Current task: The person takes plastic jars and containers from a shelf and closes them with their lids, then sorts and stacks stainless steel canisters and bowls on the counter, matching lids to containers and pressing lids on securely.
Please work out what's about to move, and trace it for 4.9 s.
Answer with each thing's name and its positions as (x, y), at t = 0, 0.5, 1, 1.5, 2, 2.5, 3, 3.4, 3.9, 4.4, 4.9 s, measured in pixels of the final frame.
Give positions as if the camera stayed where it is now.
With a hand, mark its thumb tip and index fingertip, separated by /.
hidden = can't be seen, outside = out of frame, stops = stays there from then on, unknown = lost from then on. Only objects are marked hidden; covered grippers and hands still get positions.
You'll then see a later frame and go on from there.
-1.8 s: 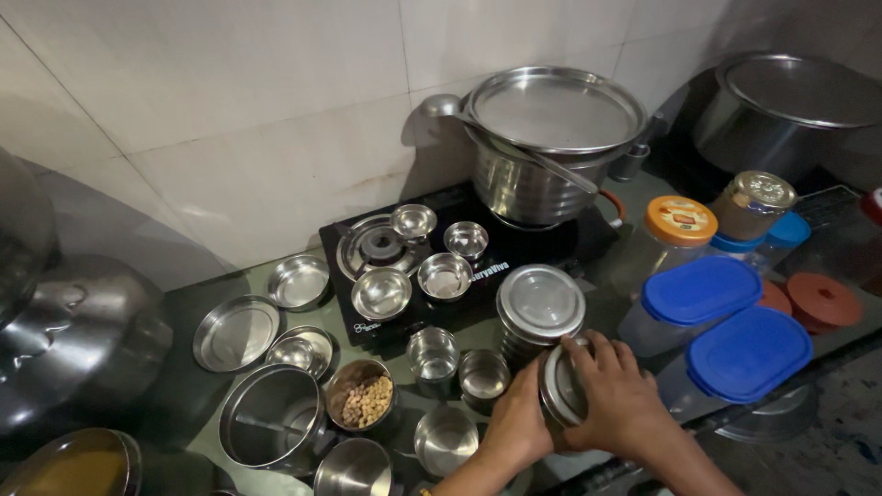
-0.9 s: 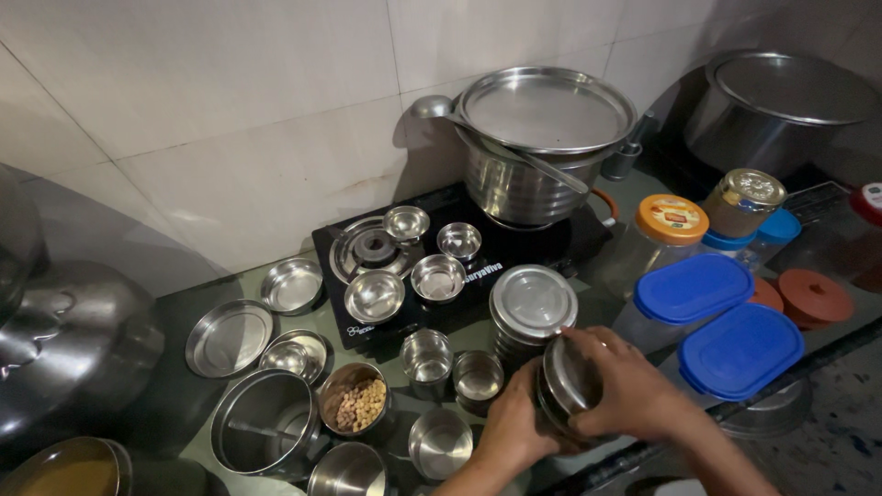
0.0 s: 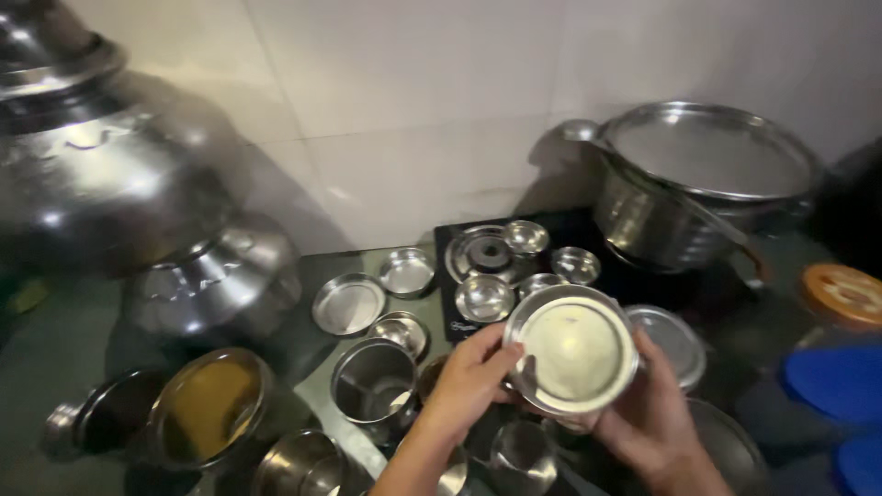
wide steel canister lid: (571, 350) (394, 288) (329, 298) (308, 340) (301, 351) (303, 354) (301, 360) (301, 361) (293, 360) (285, 360) (285, 360)
small steel canister lid: (668, 347) (668, 347) (668, 347) (668, 347) (668, 347) (668, 347) (668, 347) (668, 347) (668, 347) (668, 347) (599, 335)
left hand: (520, 346)/(529, 336) (363, 296)/(374, 284) (306, 305)/(310, 290) (298, 332)/(301, 340) (296, 335)/(293, 345) (292, 337)/(288, 351) (286, 349)/(282, 358) (284, 351)/(279, 358) (304, 285)/(290, 268) (523, 314)/(500, 252) (613, 364)/(582, 291)
right hand: (637, 334)/(581, 330) (443, 264)/(426, 275) (358, 277)/(354, 280) (325, 321)/(319, 314) (320, 334)/(314, 324) (322, 339)/(315, 329) (321, 338)/(316, 328) (319, 332)/(314, 324) (312, 282)/(309, 272) (538, 305)/(534, 264) (604, 383)/(632, 303)

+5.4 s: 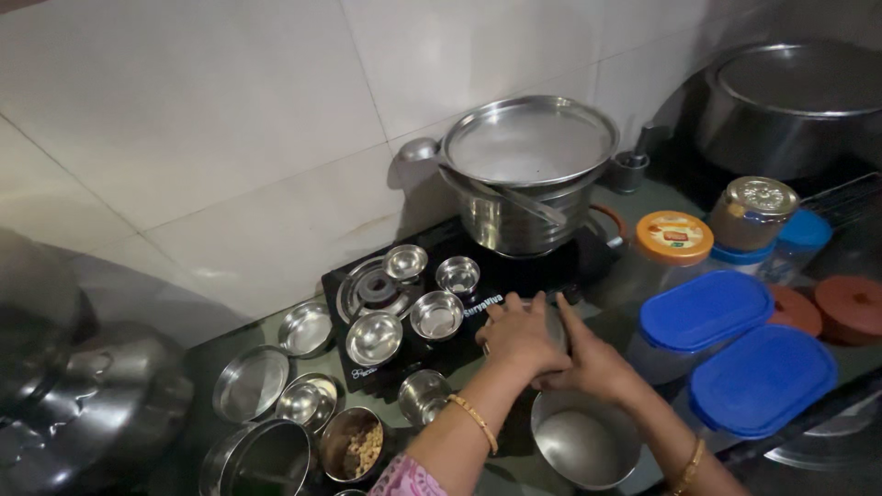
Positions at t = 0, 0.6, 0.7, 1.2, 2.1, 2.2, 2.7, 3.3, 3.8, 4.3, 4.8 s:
small steel canister lid: (542, 331) (538, 329) (538, 330) (512, 327) (237, 350) (221, 340) (268, 325) (283, 326) (253, 319) (278, 298) (278, 298)
left hand: (563, 372)/(538, 293) (568, 364)/(537, 288) (566, 361)/(537, 286) (547, 347)/(507, 276) (117, 351)/(209, 326) (123, 347)/(190, 329) (230, 330)/(248, 330) (246, 331)/(265, 335) (189, 301)/(184, 302) (226, 324)/(257, 270) (674, 407)/(622, 331)
right hand: (542, 386)/(564, 292) (543, 382)/(567, 286) (544, 380)/(567, 284) (546, 382)/(559, 291) (252, 329)/(247, 311) (239, 324)/(236, 313) (271, 314)/(267, 315) (273, 309)/(278, 305) (232, 297)/(246, 287) (288, 367)/(301, 320) (680, 411)/(672, 338)

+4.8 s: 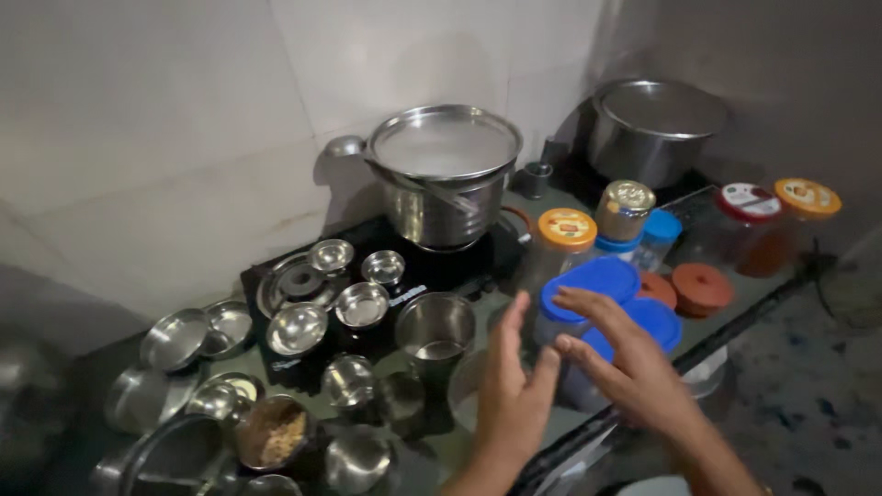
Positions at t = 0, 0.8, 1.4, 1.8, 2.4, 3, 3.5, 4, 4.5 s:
blue oval lid: (648, 328) (686, 311) (683, 314) (685, 315) (679, 314) (667, 327) (675, 327) (663, 329) (697, 317)
left hand: (558, 349)/(522, 298) (635, 371)/(581, 328) (643, 367)/(593, 325) (635, 371)/(588, 334) (627, 370)/(586, 335) (635, 365)/(583, 323) (632, 373)/(585, 327) stops
right hand: (563, 351)/(557, 301) (636, 372)/(598, 329) (638, 372)/(612, 351) (629, 369)/(613, 353) (619, 372)/(606, 356) (657, 359)/(599, 311) (664, 344)/(613, 302) (646, 312)/(639, 286) (656, 289)/(657, 289)

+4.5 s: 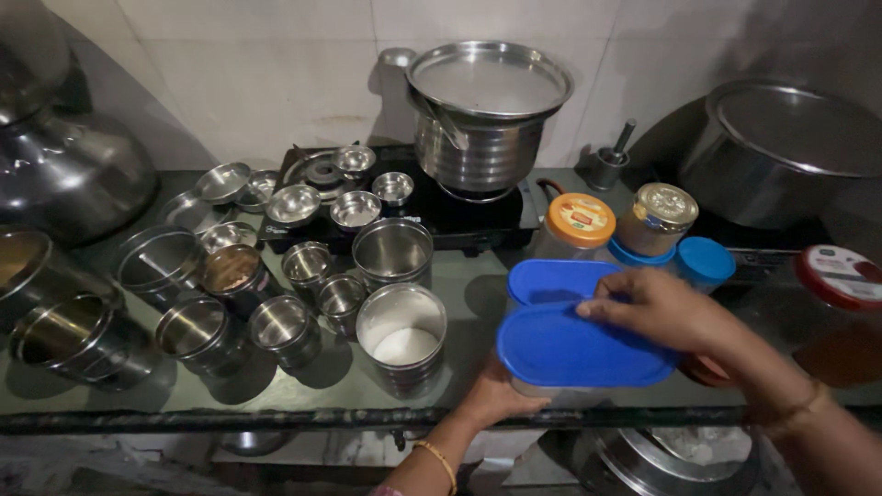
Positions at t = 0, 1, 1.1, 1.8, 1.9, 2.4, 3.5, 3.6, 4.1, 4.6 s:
blue oval lid: (587, 344) (455, 283) (457, 283) (465, 299) (465, 299) (465, 299) (465, 299) (465, 299) (465, 299) hidden
blue oval lid: (562, 281) (562, 281) (562, 281) (562, 281) (562, 281) (597, 285) (573, 295) (572, 295) (607, 253) (484, 291)
left hand: (548, 403)/(527, 338) (486, 394)/(439, 339) (487, 393)/(442, 338) (476, 335)/(464, 304) (494, 324)/(482, 289) (536, 319)/(535, 297) (538, 334)/(523, 302) (539, 329)/(525, 299) (542, 331)/(529, 284) (458, 297)/(479, 296)
right hand: (580, 307)/(595, 315) (459, 311)/(460, 310) (456, 311)/(458, 312) (523, 310)/(501, 262) (534, 319)/(515, 263) (508, 305)/(517, 290) (548, 334)/(511, 279) (547, 336)/(513, 278) (566, 298)/(531, 213) (482, 315)/(498, 269)

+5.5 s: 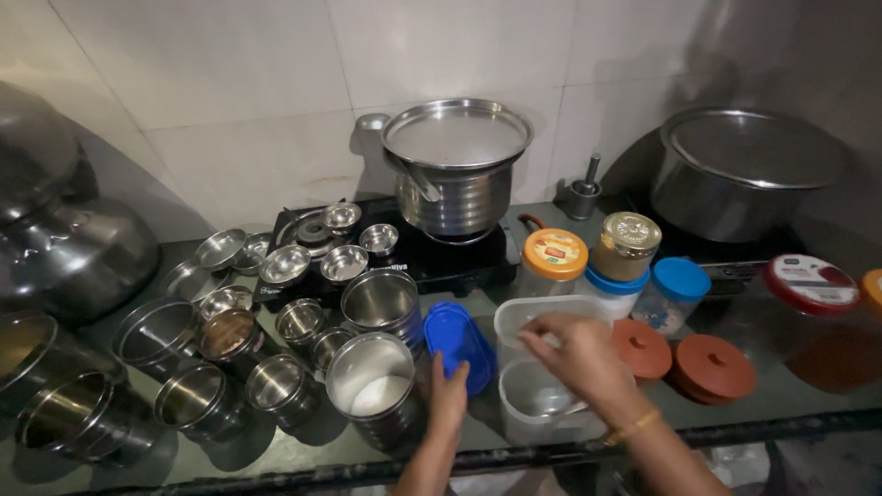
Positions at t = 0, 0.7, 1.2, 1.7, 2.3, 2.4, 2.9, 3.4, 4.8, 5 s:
blue oval lid: (459, 346) (454, 327) (466, 263) stops
clear oval plastic container: (554, 401) (554, 401) (519, 397) (508, 393) (496, 389) (496, 389) hidden hidden hidden hidden
gold jar lid: (631, 231) (631, 231) (631, 231) (631, 231) (631, 231) (631, 231) (626, 238) (630, 230) (655, 179) (683, 197)
small glass jar of brown powder: (622, 256) (622, 256) (622, 256) (622, 256) (622, 256) (622, 256) (614, 262) hidden (632, 222) (632, 222)
left hand: (465, 363)/(440, 348) (470, 370)/(482, 358) (457, 389)/(458, 366) (485, 371)/(485, 325) (599, 258)/(578, 201) (619, 246)/(607, 193) (625, 266)/(645, 236) (661, 246)/(626, 218) (680, 197)/(657, 158) (694, 186)/(667, 166)
right hand: (525, 341)/(528, 329) (591, 367)/(590, 336) (559, 360)/(570, 334) (486, 380)/(486, 354) (603, 298)/(644, 256) (602, 290)/(647, 247) (584, 279)/(623, 243) (584, 263)/(616, 227) (617, 254)/(666, 207) (654, 232)/(696, 166)

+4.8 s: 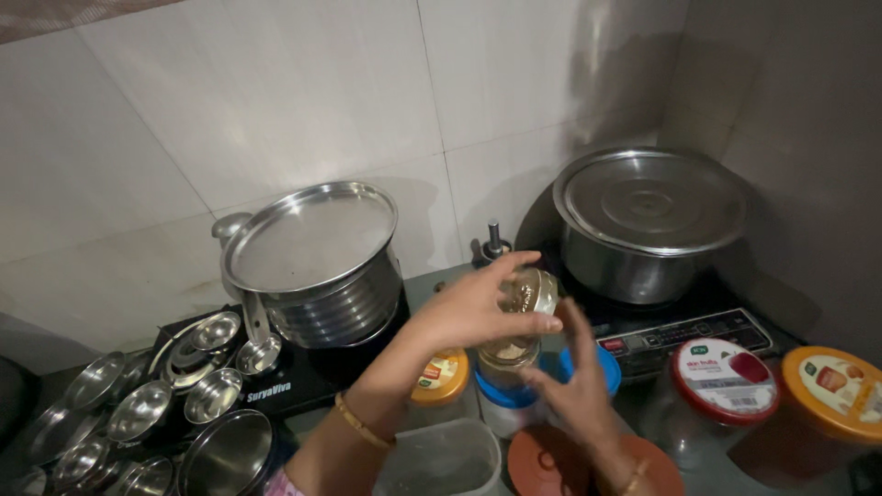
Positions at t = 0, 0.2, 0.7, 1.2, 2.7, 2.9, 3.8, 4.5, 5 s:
gold jar lid: (528, 293) (563, 312) (597, 287) (600, 320) stops
small glass jar of brown powder: (507, 353) (507, 353) (507, 353) (512, 345) (503, 323) (504, 326) (478, 321) stops
left hand: (550, 329)/(532, 255) (560, 320)/(547, 261) (559, 338)/(532, 256) (527, 374)/(520, 311) (508, 345)/(517, 300) (506, 347)/(508, 306) (423, 412)/(474, 331) (444, 413)/(456, 323) (466, 396)/(449, 331)
right hand: (513, 373)/(561, 301) (536, 363)/(574, 266) (570, 311)/(628, 245) (585, 332)/(630, 307) (576, 319)/(609, 281) (571, 319)/(601, 278) (455, 423)/(466, 328) (453, 416)/(469, 326) (448, 416)/(465, 329)

